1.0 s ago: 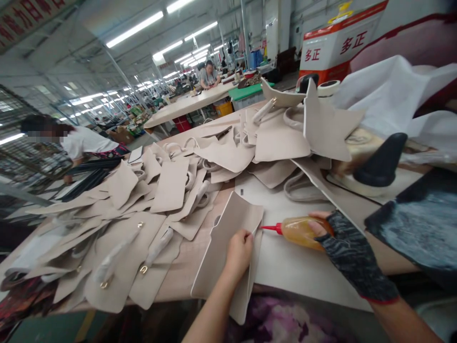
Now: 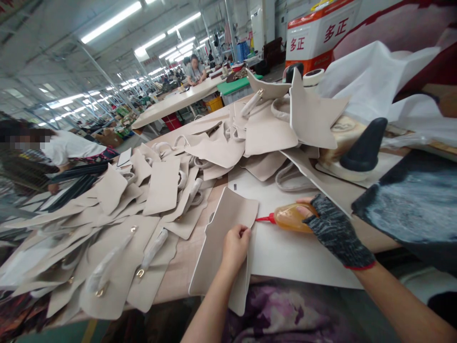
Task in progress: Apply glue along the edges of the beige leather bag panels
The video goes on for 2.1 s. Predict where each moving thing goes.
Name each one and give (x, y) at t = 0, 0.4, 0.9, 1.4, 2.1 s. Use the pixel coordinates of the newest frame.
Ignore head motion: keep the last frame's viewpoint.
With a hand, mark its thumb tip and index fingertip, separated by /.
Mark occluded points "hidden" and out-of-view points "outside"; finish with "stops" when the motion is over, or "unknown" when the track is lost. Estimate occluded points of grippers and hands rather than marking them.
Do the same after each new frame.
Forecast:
glue squeeze bottle with red nozzle: (293, 217) (292, 223) (291, 241) (293, 267) (295, 229)
right hand: (301, 208)/(297, 203) (302, 211)/(299, 207) (300, 228)/(296, 223) (302, 250)/(297, 246) (307, 219)/(304, 213)

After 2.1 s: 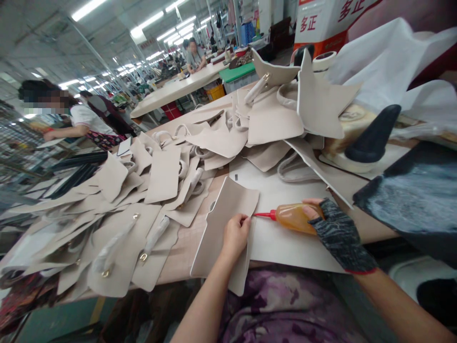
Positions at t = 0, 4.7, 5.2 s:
beige leather bag panel: (224, 232) (214, 140) (214, 140)
left hand: (248, 219)/(251, 221) (237, 232)/(227, 228) (230, 231)/(227, 222)

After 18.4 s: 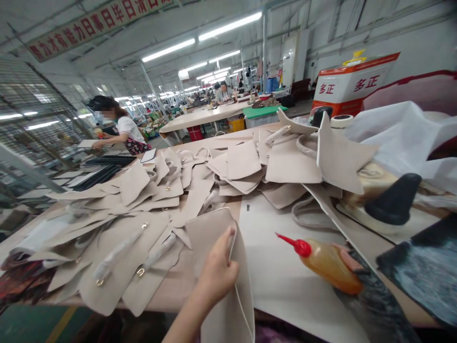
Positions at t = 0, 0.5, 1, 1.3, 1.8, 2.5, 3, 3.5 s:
glue squeeze bottle with red nozzle: (327, 265) (324, 256) (291, 244) (283, 236) (282, 232) (285, 236) (289, 255) (294, 280)
left hand: (229, 265)/(234, 230) (244, 253)/(250, 240) (241, 237)/(247, 235) stops
right hand: (337, 256)/(330, 249) (347, 248)/(335, 239) (301, 236)/(299, 229) (292, 229)/(290, 223) (289, 226)/(286, 221) (291, 226)/(290, 222) (295, 243)/(293, 239) (302, 265)/(298, 261)

